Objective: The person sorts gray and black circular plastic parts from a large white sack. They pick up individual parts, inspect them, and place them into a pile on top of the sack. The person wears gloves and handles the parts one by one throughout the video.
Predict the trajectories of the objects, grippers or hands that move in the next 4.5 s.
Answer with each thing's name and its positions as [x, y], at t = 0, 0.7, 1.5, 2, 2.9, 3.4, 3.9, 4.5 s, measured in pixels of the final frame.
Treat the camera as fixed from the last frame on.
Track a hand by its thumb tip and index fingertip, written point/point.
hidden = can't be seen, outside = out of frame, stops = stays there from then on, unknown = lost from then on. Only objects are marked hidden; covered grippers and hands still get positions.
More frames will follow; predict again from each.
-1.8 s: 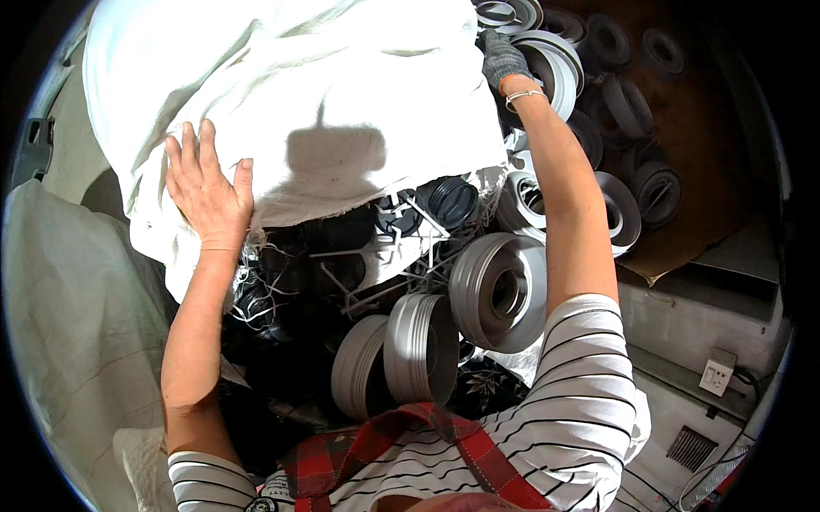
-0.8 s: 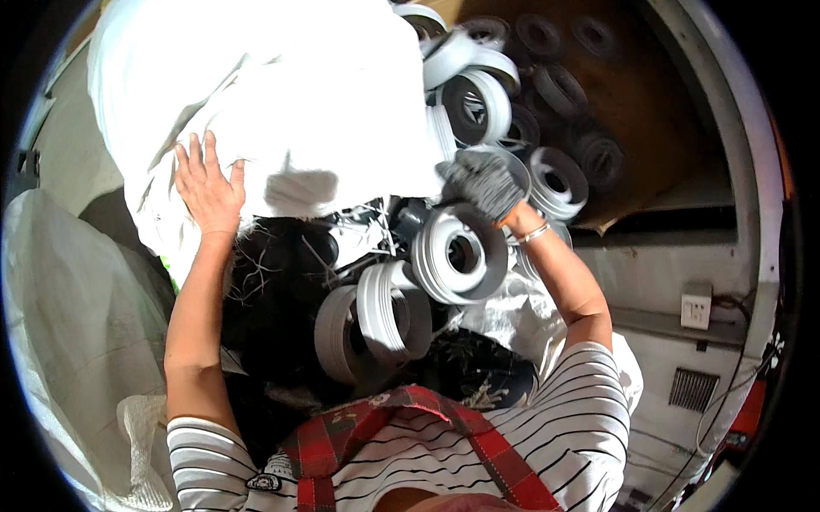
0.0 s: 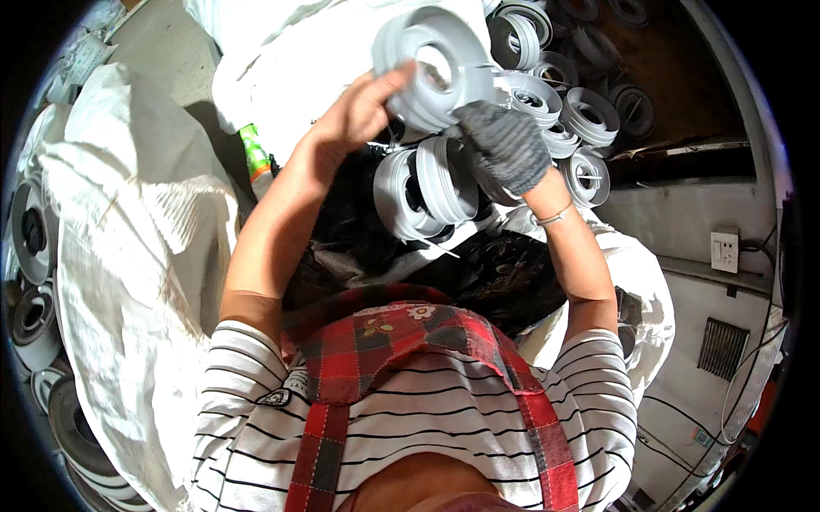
gray plastic ring: [433, 70] [354, 48] [399, 116] [400, 118] [414, 113] [412, 105] [400, 121] [439, 124]
black threaded plastic cap: hidden [470, 100] [402, 109] [399, 116] [420, 110] [421, 107] [399, 127] hidden
left hand: [403, 60]/[415, 65] [386, 85]/[368, 69] [390, 107]/[398, 103] [396, 122]/[400, 113] [403, 149]/[410, 133] [394, 145]/[394, 131] [375, 120]/[394, 121] [391, 172]/[408, 119]
right hand: [471, 138]/[460, 112] [472, 110]/[481, 92] [400, 137]/[430, 93] [405, 146]/[426, 98] [429, 122]/[441, 107] [415, 140]/[448, 96] [412, 156]/[428, 105] [437, 146]/[424, 121]

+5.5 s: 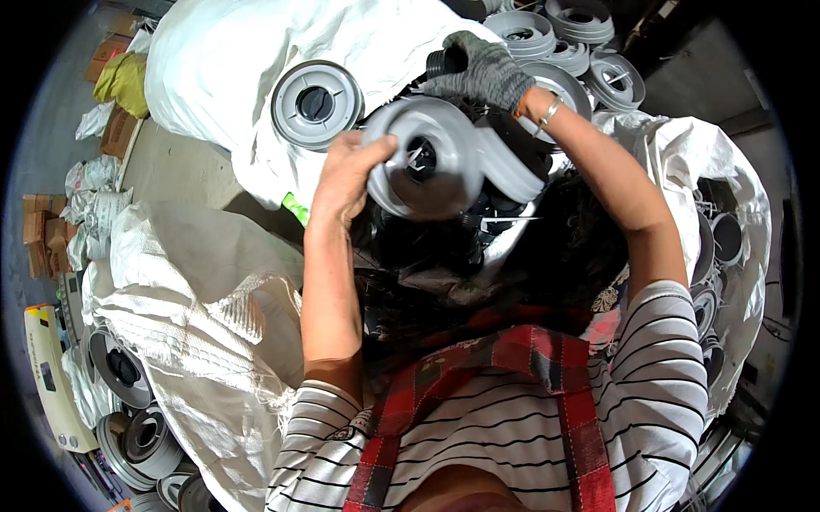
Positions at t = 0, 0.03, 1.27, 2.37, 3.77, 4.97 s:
gray plastic ring: [423, 157] [409, 150] [422, 106] [417, 121] [418, 118] [327, 147]
gray plastic ring: [559, 99] [559, 99] [559, 99] [559, 99] [559, 99] [440, 104]
black threaded plastic cap: [445, 63] [448, 64] [448, 108] [427, 124] [432, 120] [321, 153]
left hand: [396, 141]/[394, 142] [391, 138]/[387, 134] [445, 170]/[421, 128] [421, 152]/[410, 118] [431, 162]/[412, 114] [401, 128]/[399, 109]
right hand: [430, 89]/[451, 42] [429, 91]/[450, 41] [431, 115]/[428, 94] [426, 148]/[415, 93] [427, 138]/[419, 105] [489, 71]/[489, 60]

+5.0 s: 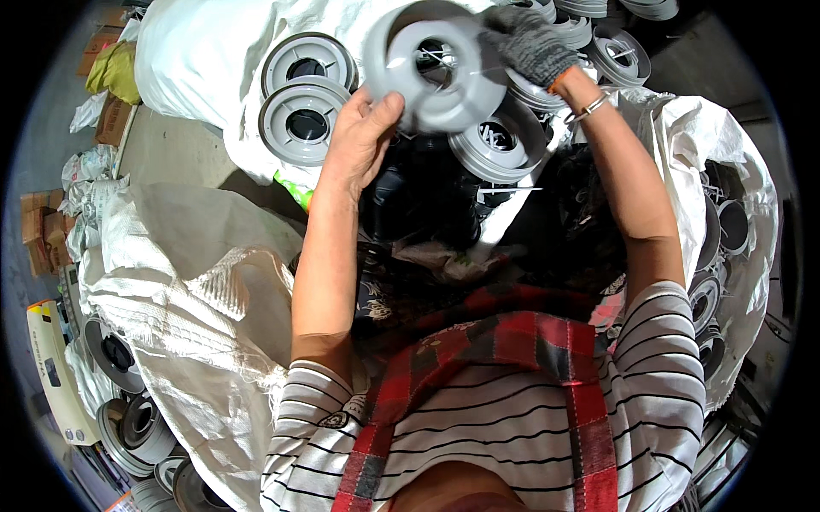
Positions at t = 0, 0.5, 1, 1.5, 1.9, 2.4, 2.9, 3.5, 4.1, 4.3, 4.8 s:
gray plastic ring: [433, 67] [319, 76] [404, 83] [408, 87] [408, 90] [406, 60] [412, 62] [455, 62] [405, 43] [318, 29] [346, 30]
gray plastic ring: [536, 87] [536, 87] [536, 87] [536, 87] [536, 87] [536, 87] [536, 87] [536, 87] [536, 87] [536, 65] [454, 44]
black threaded plastic cap: hidden [408, 110] [420, 76] [426, 87] [424, 98] [441, 65] [446, 65] [429, 55] [389, 35] [313, 25] [342, 28]
left hand: [391, 91]/[391, 74] [324, 80]/[331, 73] [376, 86]/[388, 76] [385, 94]/[396, 83] [387, 96]/[395, 85] [428, 121]/[410, 103] [439, 123]/[415, 98] [419, 135]/[418, 71] [385, 116]/[393, 62] [329, 100]/[311, 62] [397, 76]/[396, 65]
right hand: [488, 37]/[489, 26] [426, 116]/[422, 104] [413, 101]/[414, 45] [430, 112]/[400, 59] [429, 120]/[402, 71] [429, 69]/[421, 51] [434, 83]/[428, 59] [464, 51]/[436, 43] [463, 66]/[451, 41] [533, 26]/[540, 18] [510, 31]/[514, 26]

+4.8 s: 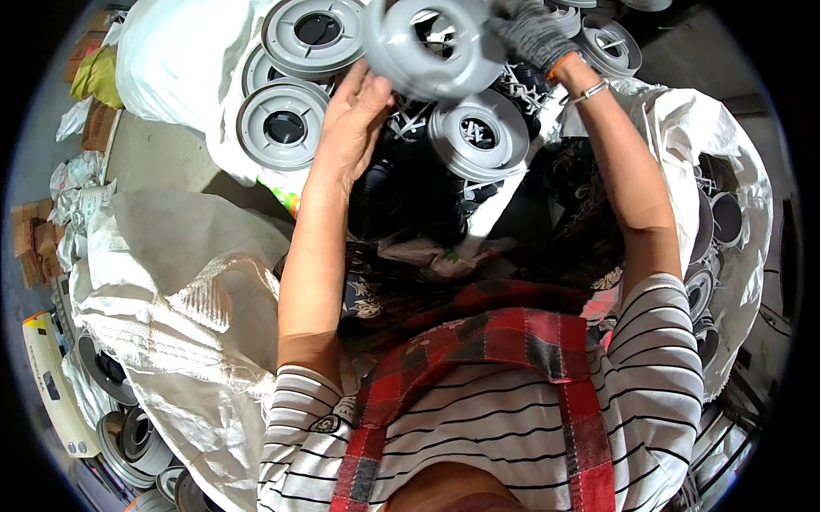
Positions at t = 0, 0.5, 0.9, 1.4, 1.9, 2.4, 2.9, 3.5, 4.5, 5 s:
gray plastic ring: [433, 38] [352, 67] [349, 67] [399, 76] [394, 59] [422, 58] [284, 45] [358, 82] stops
gray plastic ring: [516, 2] [516, 2] [516, 2] [516, 2] [516, 2] [516, 2] [512, 0] [418, 13] [391, 56] [394, 72]
black threaded plastic cap: hidden hidden [483, 31] [416, 76] [427, 68] [352, 53] [281, 49] [401, 99] hidden hidden
black threaded plastic cap: hidden hidden hidden hidden hidden hidden hidden hidden [424, 56] [420, 78]
left hand: [376, 72]/[377, 61] [372, 82]/[367, 69] [382, 85]/[369, 74] [382, 85]/[391, 69] [423, 123]/[402, 83] [401, 135]/[395, 64] [324, 98]/[300, 59] [358, 78]/[344, 51] [366, 81]/[378, 60] [385, 93]/[387, 77]
right hand: [496, 22]/[501, 17] [530, 68]/[529, 63] [486, 40]/[490, 32] [422, 102]/[412, 38] [418, 74]/[412, 55] [451, 82]/[428, 50] [494, 3]/outside [462, 62]/[446, 42] [450, 37]/[428, 17] [416, 111]/[403, 40]

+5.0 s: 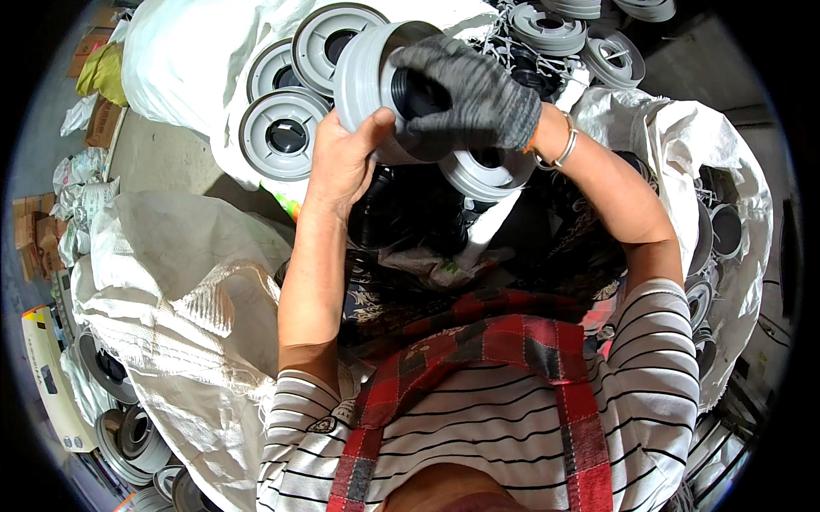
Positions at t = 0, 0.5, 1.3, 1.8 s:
gray plastic ring: [391, 92] [420, 66] [439, 71] [410, 75]
black threaded plastic cap: [418, 92] [414, 76] [407, 50] hidden
left hand: [383, 108]/[386, 90] [421, 136]/[404, 101] [421, 148]/[410, 79] [410, 155]/[397, 87]
right hand: [414, 125]/[401, 54] [434, 100]/[418, 59] [442, 105]/[415, 63] [447, 102]/[423, 59]

